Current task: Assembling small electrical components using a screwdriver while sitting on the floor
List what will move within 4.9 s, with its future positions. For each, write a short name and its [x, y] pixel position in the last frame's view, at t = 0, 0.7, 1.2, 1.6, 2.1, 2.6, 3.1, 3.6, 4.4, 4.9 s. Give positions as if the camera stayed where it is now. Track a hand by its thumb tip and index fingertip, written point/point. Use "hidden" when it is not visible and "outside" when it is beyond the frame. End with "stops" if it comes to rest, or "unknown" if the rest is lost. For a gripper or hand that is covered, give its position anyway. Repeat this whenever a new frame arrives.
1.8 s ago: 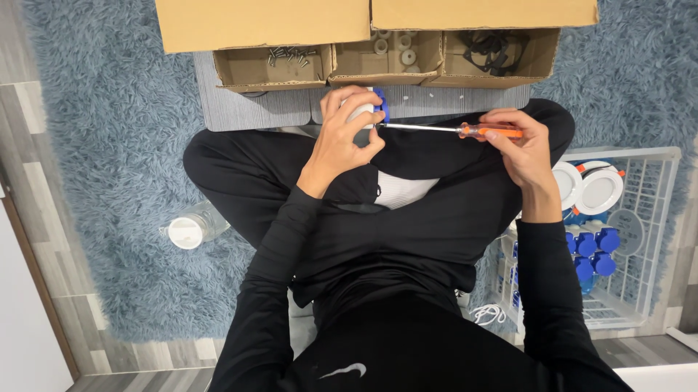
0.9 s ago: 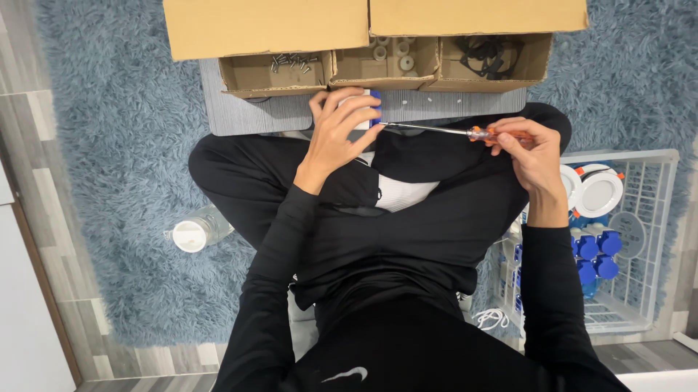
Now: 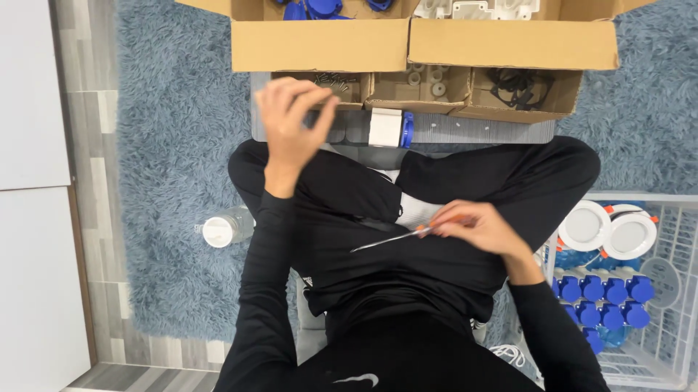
orange-handled screwdriver: [414, 233] [385, 266] [385, 266] [385, 266] [385, 266] [385, 266] [381, 266] [396, 257] [435, 196] [437, 196]
blue socket with flip lid: [407, 130] [400, 123] [392, 125] [404, 173] [412, 181] [382, 160] [362, 148] [346, 156] [353, 167] [355, 166]
left hand: [337, 96]/[334, 93] [385, 142]/[407, 130] [392, 142]/[406, 116] [407, 195]/[406, 168] [418, 200]/[410, 176] [391, 177]/[370, 151] [340, 148]/[359, 122] [320, 146]/[349, 138] [378, 167]/[372, 158] [378, 160]/[372, 157]
right hand: [443, 227]/[436, 222] [411, 248]/[408, 243] [418, 201]/[414, 197] [432, 168]/[428, 153] [430, 161]/[425, 162] [571, 82]/[572, 66] [408, 272]/[405, 265] [420, 265]/[414, 259] [456, 214]/[457, 199] [456, 214]/[458, 199]

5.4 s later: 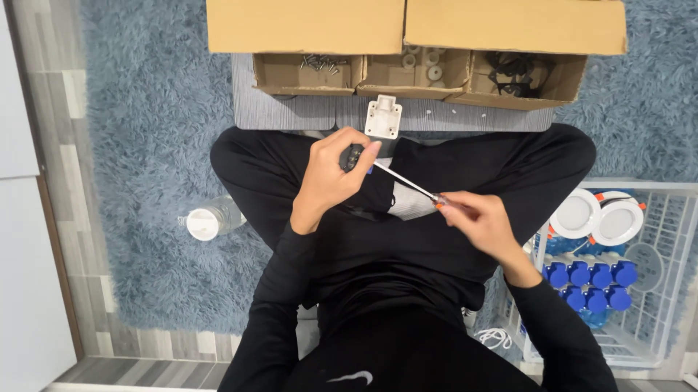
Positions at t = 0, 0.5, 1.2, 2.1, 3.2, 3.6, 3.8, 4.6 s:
orange-handled screwdriver: [425, 194] [426, 194] [441, 192] [446, 201] [429, 188] [420, 193] stops
blue socket with flip lid: [356, 158] [358, 157] [368, 154] [375, 149] [362, 141] [358, 141] stops
left hand: [377, 146]/[369, 155] [382, 141]/[375, 155] [382, 136]/[379, 151] [387, 132]/[383, 139] [387, 123]/[380, 140] [384, 122]/[375, 140] [379, 123]/[371, 138] [376, 121]/[367, 138]
right hand: [442, 208]/[436, 196] [439, 210]/[438, 194] [442, 210]/[443, 195] [451, 223]/[437, 214] [446, 203]/[431, 201] [437, 205]/[420, 209] [427, 210]/[428, 194] [435, 207]/[425, 201]

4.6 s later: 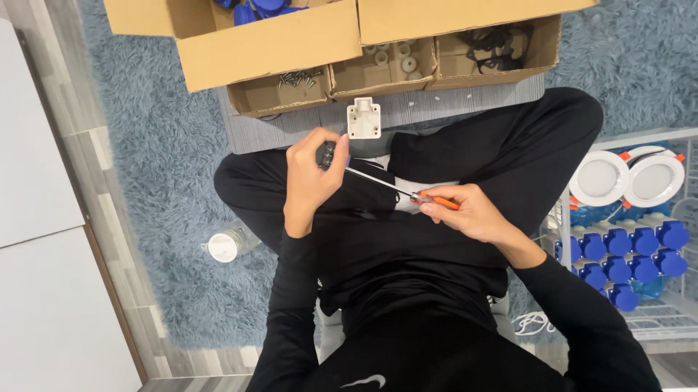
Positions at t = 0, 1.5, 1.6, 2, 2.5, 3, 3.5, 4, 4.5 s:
orange-handled screwdriver: [404, 193] [390, 257] stops
blue socket with flip lid: [328, 155] [388, 179] [401, 187] [401, 187] [399, 196] [399, 191] [390, 181] [370, 164] hidden
left hand: [346, 135]/[342, 151] [379, 171]/[402, 162] [400, 180]/[420, 170] [396, 176]/[416, 165] [389, 177]/[413, 190] [385, 170]/[406, 174] [412, 196]/[402, 159] [372, 155]/[382, 143] [265, 25]/[253, 20]
right hand: [428, 205]/[417, 201] [400, 203]/[411, 162] [388, 203]/[400, 162] [389, 199]/[403, 167] [424, 214]/[414, 173] [391, 214]/[406, 170] [394, 195]/[406, 161] [407, 185]/[411, 156] [413, 141]/[416, 124]

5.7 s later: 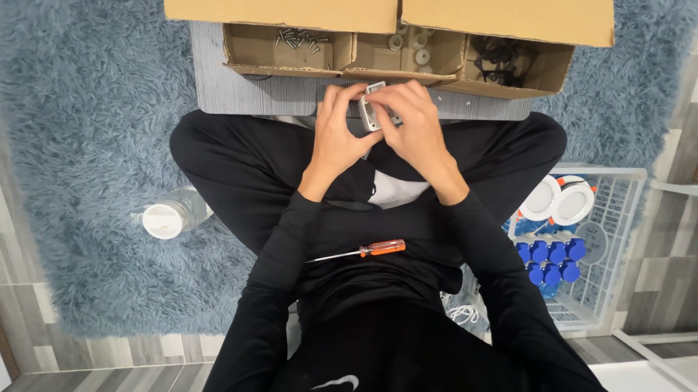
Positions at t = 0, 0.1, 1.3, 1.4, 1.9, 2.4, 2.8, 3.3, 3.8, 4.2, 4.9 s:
right hand: [375, 100]/[368, 97] [374, 98]/[368, 96] [375, 101]/[366, 102] [375, 102]/[366, 103] [375, 101]/[368, 103] [373, 101]/[368, 102] [372, 100]/[366, 100] [370, 103]/[365, 102] [369, 103]/[363, 104] [394, 101]/[390, 96] [415, 105]/[412, 103]

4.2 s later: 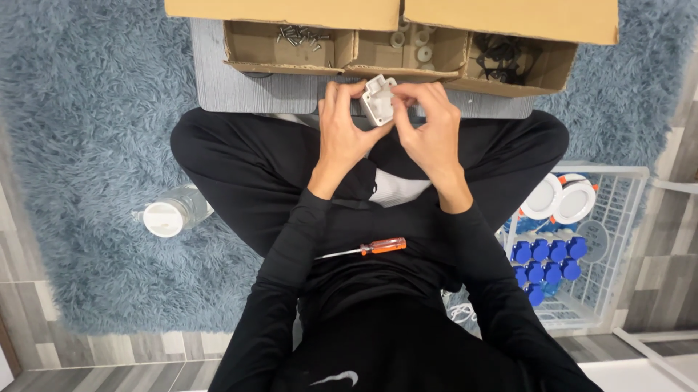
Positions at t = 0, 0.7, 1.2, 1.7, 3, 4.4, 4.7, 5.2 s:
white plastic socket housing: [380, 100] [382, 106] [390, 114] [401, 117] [393, 104] stops
left hand: [395, 119]/[367, 86] [396, 123]/[372, 82] [399, 137]/[381, 92] [405, 139]/[399, 90] [408, 125]/[390, 81] [399, 128]/[397, 80] stops
right hand: [396, 98]/[392, 92] [417, 102]/[414, 100] [426, 104]/[427, 96] [434, 109]/[434, 105] [395, 117]/[389, 118] [419, 98]/[413, 97] stops

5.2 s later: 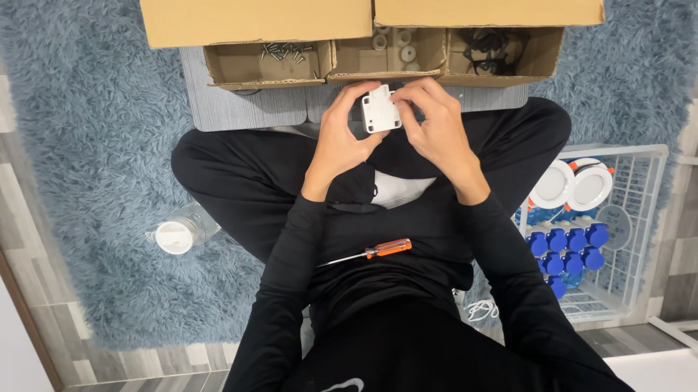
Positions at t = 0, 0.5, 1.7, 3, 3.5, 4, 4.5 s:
white plastic socket housing: [382, 110] [380, 109] [378, 109] [387, 142] [385, 150] [395, 155] [395, 159]
left hand: [387, 132]/[380, 85] [387, 131]/[380, 83] [384, 130]/[376, 83] [391, 168]/[384, 125] [381, 170]/[379, 133] [353, 313]/[373, 303] [359, 315]/[360, 311]
right hand: [401, 99]/[393, 100] [399, 98]/[391, 99] [398, 101]/[392, 102] [393, 161]/[395, 113] [394, 178]/[399, 125] [404, 182]/[403, 134] [405, 187]/[403, 139]

